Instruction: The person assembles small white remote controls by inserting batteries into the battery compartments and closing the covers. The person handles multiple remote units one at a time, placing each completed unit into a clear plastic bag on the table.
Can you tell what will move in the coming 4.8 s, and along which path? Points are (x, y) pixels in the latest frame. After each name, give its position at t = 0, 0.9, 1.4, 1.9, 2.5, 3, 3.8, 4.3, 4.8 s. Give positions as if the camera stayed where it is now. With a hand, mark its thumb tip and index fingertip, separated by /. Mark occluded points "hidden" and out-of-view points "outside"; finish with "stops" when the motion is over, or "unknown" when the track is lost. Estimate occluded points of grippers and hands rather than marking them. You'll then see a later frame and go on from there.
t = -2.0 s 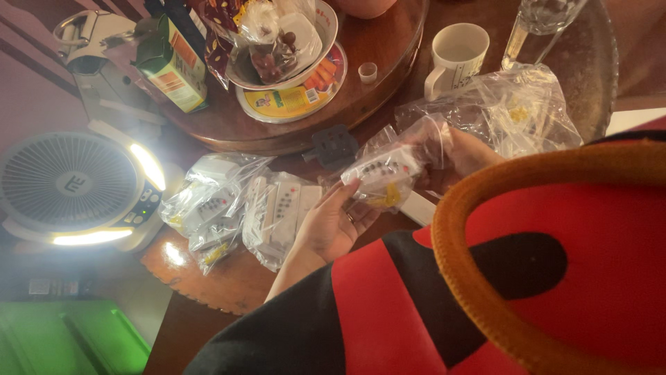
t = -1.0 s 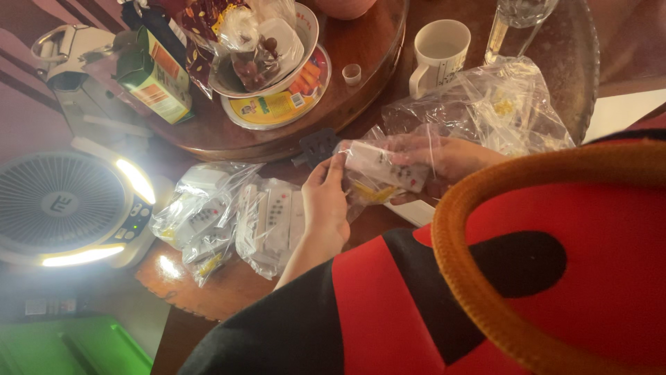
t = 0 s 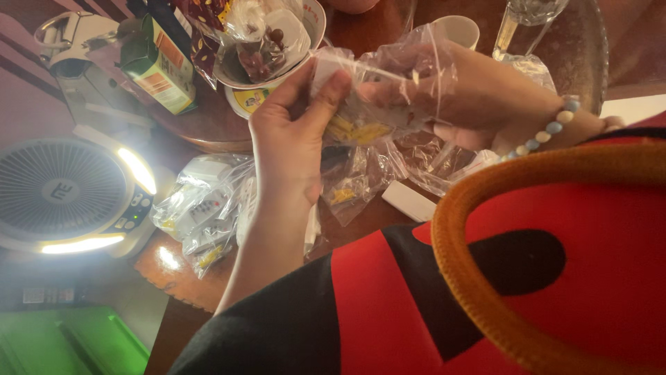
white remote control: (362, 83) (409, 78) (401, 86) (435, 21) (391, 227) hidden hidden hidden hidden
white remote control: (410, 201) (410, 201) (410, 201) (410, 201) (410, 201) (409, 196) (413, 64) (386, 159) (431, 130)
clear zip bag with yellow pieces: (380, 94) (407, 77) (395, 94) (346, 146) (340, 231) (364, 222) stops
clear zip bag with yellow pieces: (356, 182) (356, 182) (356, 182) (356, 182) (356, 182) (385, 149) (389, 127) (392, 149) (413, 119)
left hand: (336, 80)/(326, 57) (328, 74)/(306, 33) (377, 133)/(367, 92) (357, 172)/(353, 160) (357, 243)/(355, 226) (399, 147)/(378, 134) (380, 135)/(369, 89) (357, 130)/(378, 94) (345, 110)/(342, 80)
right hand: (370, 89)/(364, 88) (429, 66)/(393, 90) (403, 117)/(399, 37) (452, 30)/(429, 12) (416, 229)/(408, 217) (424, 212)/(421, 202) (434, 69)/(414, 50) (425, 143)/(412, 112) (456, 51)/(450, 45)

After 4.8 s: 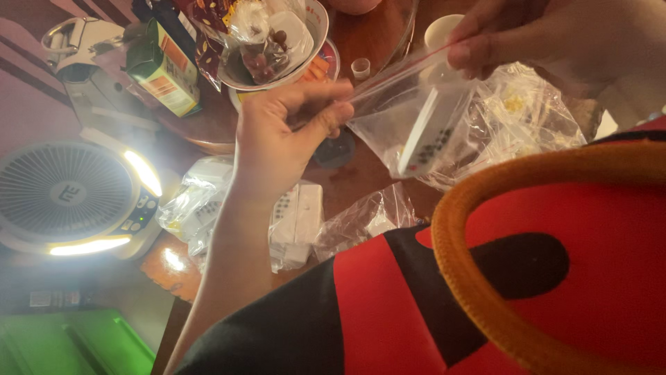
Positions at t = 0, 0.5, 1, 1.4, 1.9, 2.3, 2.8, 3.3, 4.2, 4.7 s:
white remote control: (432, 130) (406, 142) (360, 184) (171, 151) (206, 170) stops
clear zip bag with yellow pieces: (364, 221) (364, 221) (364, 221) (364, 221) (364, 221) (357, 197) (365, 167) (365, 191) stops
clear zip bag with yellow pieces: (414, 120) (390, 132) (348, 171) (169, 159) (206, 172) stops
orange and blue battery: hidden hidden hidden hidden hidden hidden hidden (375, 106) (360, 90) (372, 102)
orange and blue battery: hidden hidden hidden hidden hidden hidden hidden (384, 102) (370, 90) (373, 102)
left hand: (347, 111)/(344, 81) (386, 110)/(361, 73) (346, 118)/(337, 118) (176, 117)/(161, 113) (342, 215)/(336, 192) (352, 204)/(352, 190) (363, 178)/(359, 166) (369, 120)/(364, 99) (371, 100)/(376, 111) (377, 111)/(373, 136)
right hand: (457, 50)/(450, 45) (416, 83)/(420, 82) (392, 110)/(384, 89) (423, 208)/(429, 200) (418, 209)/(420, 204) (420, 203)/(424, 201) (415, 199)/(420, 200) (399, 110)/(375, 115) (398, 104)/(388, 97) (399, 120)/(389, 104)

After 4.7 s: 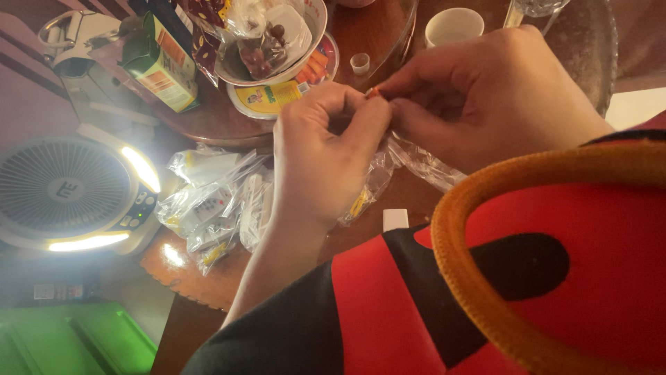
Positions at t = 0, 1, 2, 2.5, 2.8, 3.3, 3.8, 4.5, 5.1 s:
white remote control: (395, 220) (395, 220) (395, 220) (395, 220) (395, 220) (395, 220) (395, 220) (395, 220) (386, 197)
clear zip bag with yellow pieces: (370, 182) (370, 182) (370, 182) (370, 182) (370, 182) (370, 182) (370, 182) (351, 177) (356, 185)
orange and blue battery: (373, 94) (371, 116) (376, 127) (380, 141) (382, 149) (374, 155) hidden hidden hidden
orange and blue battery: (374, 94) (378, 113) hidden hidden (388, 151) hidden hidden hidden hidden
left hand: (378, 103)/(374, 129) (364, 112)/(361, 100) (380, 133)/(380, 122) (373, 131)/(374, 132) (365, 138)/(357, 144) (361, 142)/(369, 156) (383, 129)/(381, 117) (354, 170)/(350, 163) (389, 186)/(396, 189)
right hand: (400, 112)/(390, 95) (386, 127)/(374, 111) (393, 132)/(390, 119) (390, 139)/(384, 136) (383, 141)/(376, 145) (387, 161)/(369, 146) (402, 112)/(409, 140) (379, 138)/(375, 146) (410, 115)/(401, 132)

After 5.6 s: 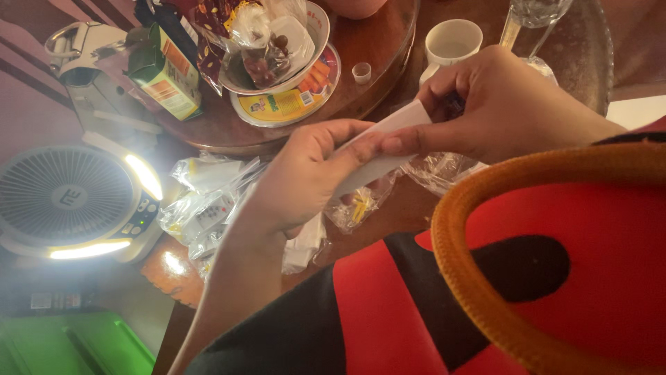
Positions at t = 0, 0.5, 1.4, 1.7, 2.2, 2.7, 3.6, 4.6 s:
white remote control: (381, 146) (372, 147) (334, 156) (344, 146) (377, 125) (381, 119) (376, 107) (375, 94)
orange and blue battery: hidden hidden hidden (426, 98) (417, 80) (403, 77) (392, 92) (381, 84)
orange and blue battery: hidden hidden hidden hidden (514, 46) (490, 46) (490, 34) hidden
white battery cover: hidden (392, 135) (411, 190) stops
left hand: (374, 139)/(392, 139) (391, 142)/(376, 147) (351, 182)/(335, 144) (365, 170)/(344, 131) (404, 151)/(375, 109) (413, 141)/(380, 96) (411, 130)/(372, 84) (420, 107)/(364, 72)
right hand: (390, 150)/(429, 144) (403, 131)/(405, 136) (430, 160)/(434, 155) (442, 92)/(424, 101) (438, 71)/(424, 75) (416, 75)/(427, 57) (403, 64)/(421, 57) (400, 48)/(409, 47)

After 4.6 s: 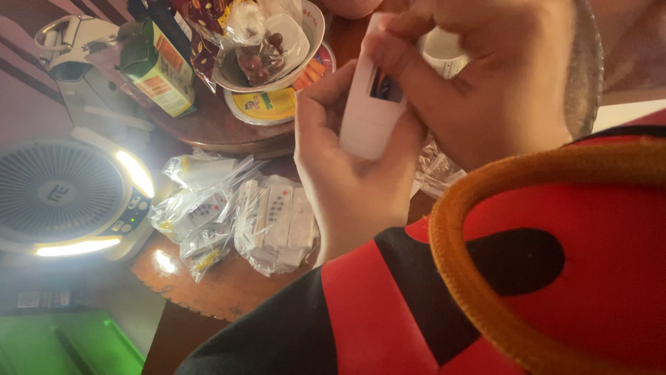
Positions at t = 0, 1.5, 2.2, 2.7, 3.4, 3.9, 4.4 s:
white remote control: (378, 92) (349, 179) (364, 183) (373, 173) (374, 190) (389, 167) (385, 160)
orange and blue battery: (379, 83) (356, 142) (363, 145) (369, 141) (371, 152) (381, 133) (377, 124)
orange and blue battery: hidden (438, 107) (400, 140) (435, 112) (430, 116) (453, 78) (396, 132)
left hand: (417, 106)/(362, 71) (344, 151)/(368, 156) (354, 156)/(379, 149) (355, 146)/(387, 134) (374, 159)/(375, 117) (322, 89)/(412, 103) (335, 104)/(406, 112)
right hand: (398, 47)/(408, 46) (453, 123)/(419, 99) (437, 140)/(429, 130) (455, 117)/(423, 108) (451, 113)/(413, 127) (451, 89)/(443, 63) (422, 171)/(422, 151)

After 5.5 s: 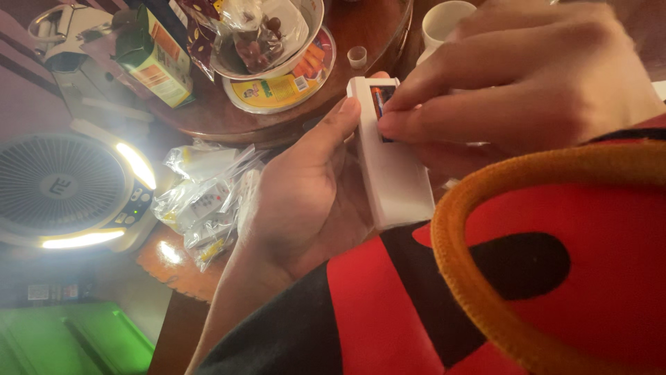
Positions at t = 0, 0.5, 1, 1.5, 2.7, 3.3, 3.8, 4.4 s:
white remote control: (390, 153) (389, 156) (380, 144) (383, 127) (411, 107) (410, 108) (405, 122) (412, 137)
orange and blue battery: (379, 106) (380, 117) (366, 110) (358, 112) (387, 114) (386, 115) (375, 129) (390, 145)
orange and blue battery: (388, 102) (392, 113) (379, 106) (367, 101) (385, 103) (384, 102) (377, 118) (390, 134)
left hand: (339, 102)/(402, 99) (343, 110)/(391, 88) (329, 108)/(370, 79) (334, 118)/(324, 80) (391, 127)/(354, 97) (391, 129)/(353, 99) (379, 124)/(358, 111) (371, 128)/(380, 115)
right hand: (421, 150)/(412, 134) (410, 155)/(414, 134) (403, 142)/(418, 118) (397, 119)/(373, 83) (423, 97)/(418, 83) (420, 99)/(415, 80) (426, 120)/(418, 108) (411, 130)/(424, 104)

